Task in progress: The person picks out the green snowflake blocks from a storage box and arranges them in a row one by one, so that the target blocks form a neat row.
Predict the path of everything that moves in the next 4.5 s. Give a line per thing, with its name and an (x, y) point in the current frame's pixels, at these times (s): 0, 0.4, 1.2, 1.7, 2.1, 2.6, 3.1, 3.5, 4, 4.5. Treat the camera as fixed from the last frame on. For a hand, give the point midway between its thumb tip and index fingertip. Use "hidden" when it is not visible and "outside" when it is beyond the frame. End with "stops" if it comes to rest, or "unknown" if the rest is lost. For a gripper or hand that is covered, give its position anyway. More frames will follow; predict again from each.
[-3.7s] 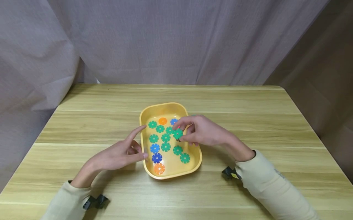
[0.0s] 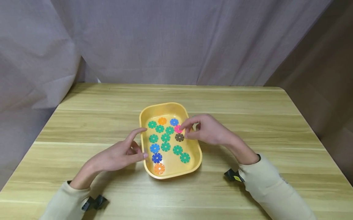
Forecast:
green snowflake block: (178, 150) (178, 150) (178, 149) (181, 148) (182, 147) (184, 141) (189, 128) (197, 119) (210, 110) (215, 112)

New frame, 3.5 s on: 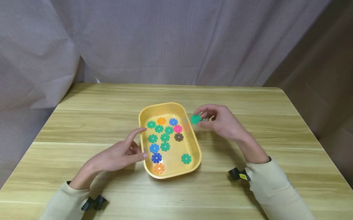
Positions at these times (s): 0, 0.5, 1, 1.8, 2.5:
green snowflake block: (196, 119) (209, 110) (214, 112) (214, 119) (213, 119)
right hand: (202, 119) (215, 110) (220, 111) (220, 118) (220, 119)

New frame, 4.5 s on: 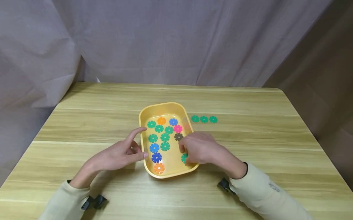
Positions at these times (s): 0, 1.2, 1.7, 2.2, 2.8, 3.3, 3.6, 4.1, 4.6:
green snowflake block: (185, 158) (188, 144) (191, 133) (196, 125) (210, 114) (221, 112) (224, 117) stops
right hand: (192, 159) (193, 144) (195, 135) (200, 127) (215, 114) (226, 112) (229, 115) (228, 118) (228, 119)

